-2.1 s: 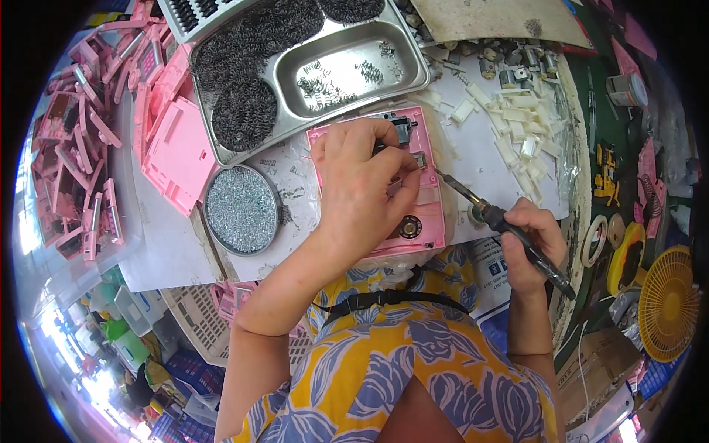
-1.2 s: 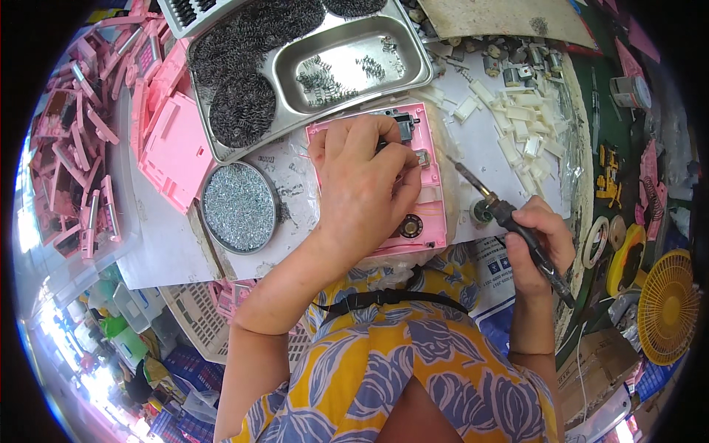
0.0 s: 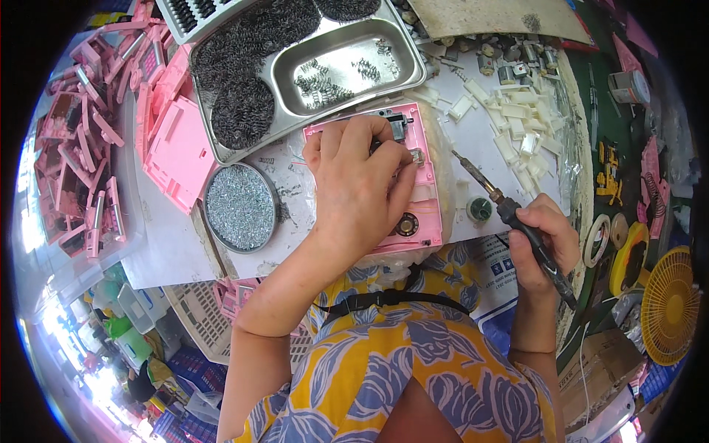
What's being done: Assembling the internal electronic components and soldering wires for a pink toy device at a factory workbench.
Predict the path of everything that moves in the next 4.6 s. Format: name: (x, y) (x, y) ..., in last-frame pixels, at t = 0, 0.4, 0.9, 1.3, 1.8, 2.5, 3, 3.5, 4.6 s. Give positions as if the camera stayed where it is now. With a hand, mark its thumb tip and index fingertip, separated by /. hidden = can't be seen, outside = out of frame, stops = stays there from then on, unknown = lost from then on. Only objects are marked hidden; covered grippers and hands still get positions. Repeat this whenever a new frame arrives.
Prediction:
black soldering iron: (516, 221) (504, 216) (491, 213) (487, 212) (506, 214) (520, 208) (525, 193) (447, 139) (478, 181)
thin red and green wires: hidden hidden hidden hidden hidden hidden (342, 164) (390, 172) hidden
left hand: (407, 171)/(401, 161) (408, 169)/(404, 160) (409, 164)/(406, 156) (412, 162)/(405, 155) (411, 161)/(403, 155) (415, 160)/(403, 156) (326, 190)/(322, 174) (373, 166)/(372, 158) (369, 164)/(358, 161)
right hand: (508, 232)/(521, 212) (495, 227)/(507, 205) (481, 219)/(491, 200) (477, 220)/(487, 202) (494, 223)/(507, 203) (510, 219)/(523, 198) (519, 205)/(531, 184) (425, 178)/(429, 114) (467, 193)/(475, 159)

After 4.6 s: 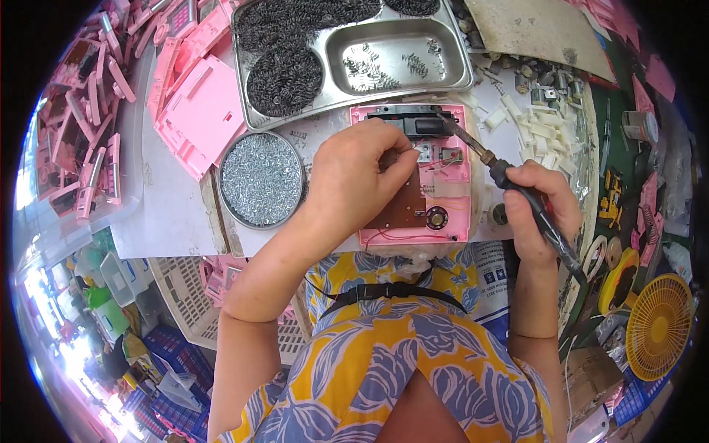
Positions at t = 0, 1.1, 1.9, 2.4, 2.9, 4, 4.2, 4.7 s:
black soldering iron: (514, 186) (495, 195) (493, 194) (494, 192) (516, 207) (498, 195) (502, 199) (521, 208)
right hand: (502, 195)/(514, 166) (482, 207)/(490, 181) (483, 202)/(484, 180) (480, 198)/(483, 176) (505, 216)/(512, 191) (478, 196)/(480, 174) (486, 204)/(489, 182) (508, 215)/(516, 190)

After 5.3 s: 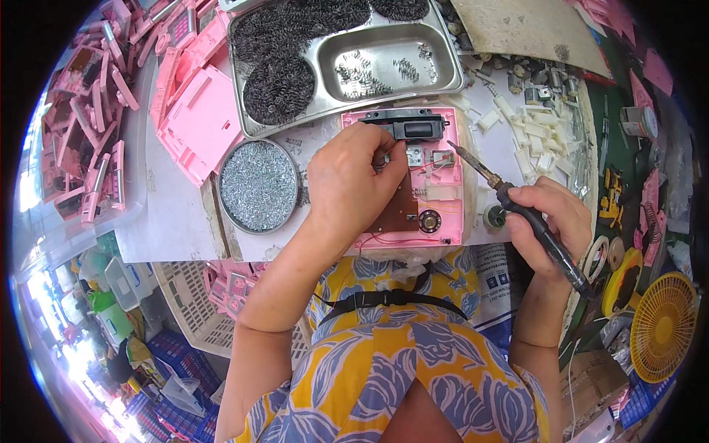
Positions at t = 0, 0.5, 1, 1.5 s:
black soldering iron: (520, 208) (544, 209) (491, 194) (470, 184)
left hand: (400, 147)/(388, 151) (436, 216)/(436, 199) (432, 209)/(434, 198) (431, 202)/(427, 198)
right hand: (508, 217)/(517, 192) (533, 219)/(544, 192) (472, 213)/(486, 173) (453, 200)/(459, 164)

